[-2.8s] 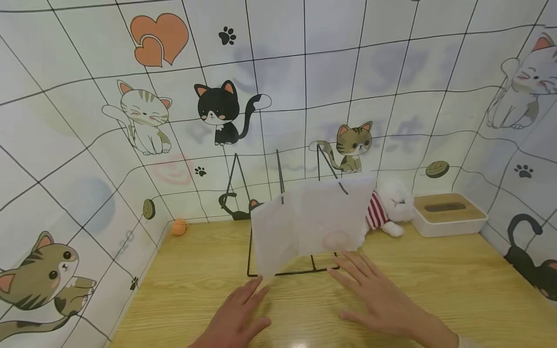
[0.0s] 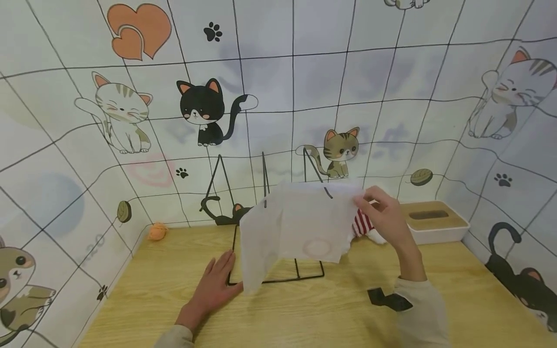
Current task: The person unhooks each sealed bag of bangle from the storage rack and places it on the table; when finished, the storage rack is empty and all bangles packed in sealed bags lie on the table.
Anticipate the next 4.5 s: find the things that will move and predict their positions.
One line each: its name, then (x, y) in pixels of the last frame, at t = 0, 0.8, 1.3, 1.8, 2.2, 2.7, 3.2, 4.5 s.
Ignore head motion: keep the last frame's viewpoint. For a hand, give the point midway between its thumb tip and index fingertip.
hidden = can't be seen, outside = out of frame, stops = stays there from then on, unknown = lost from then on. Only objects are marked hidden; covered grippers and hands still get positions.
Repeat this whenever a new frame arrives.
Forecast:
sealed bag with pink bangle: (317, 222) (320, 223) (324, 223) (330, 224) (335, 226) (338, 227) (344, 230) (388, 252)
right hand: (360, 203) (360, 191) (363, 189) (366, 188) (367, 189) (371, 189) (376, 190) (414, 211)

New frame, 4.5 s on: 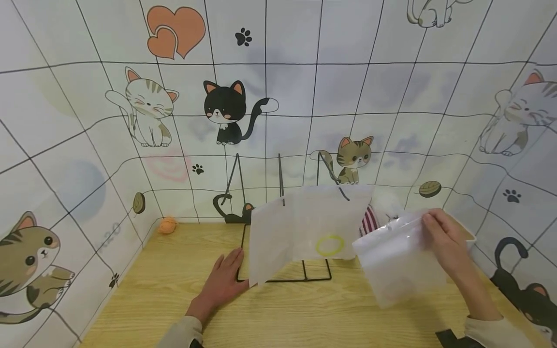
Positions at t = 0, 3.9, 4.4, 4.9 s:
sealed bag with pink bangle: (402, 256) hidden hidden (494, 311)

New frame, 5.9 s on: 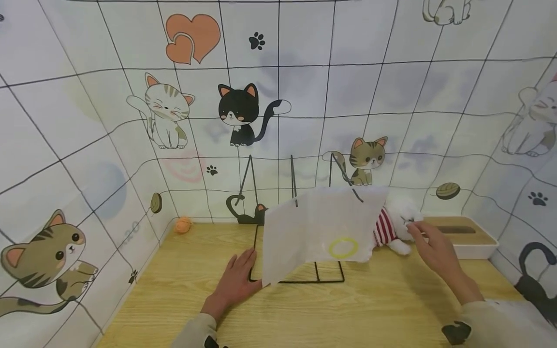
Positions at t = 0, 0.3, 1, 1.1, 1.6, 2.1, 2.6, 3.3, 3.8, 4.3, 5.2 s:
right hand: (413, 227) (397, 222) (398, 205) (400, 204) (397, 201) (389, 200) (385, 204) (385, 204) (386, 205) (390, 206) (392, 206)

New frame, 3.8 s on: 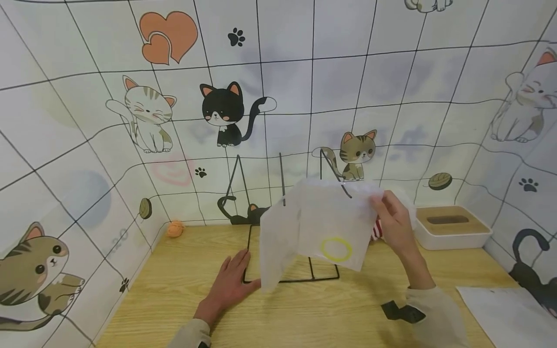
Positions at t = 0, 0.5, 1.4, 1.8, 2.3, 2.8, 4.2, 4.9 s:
sealed bag with yellow bangle: (338, 223) (339, 226) (343, 231) (347, 235) (347, 234) (349, 235) (358, 236) (367, 239)
right hand: (375, 200) (379, 201) (381, 201) (382, 200) (384, 201) (387, 202) (396, 202) (407, 201)

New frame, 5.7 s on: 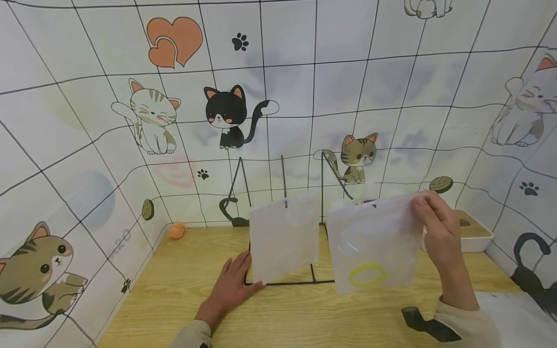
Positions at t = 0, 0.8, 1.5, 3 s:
sealed bag with yellow bangle: (375, 244) (401, 248) (425, 304) (406, 307)
right hand: (417, 205) (440, 206) (447, 249) (426, 263)

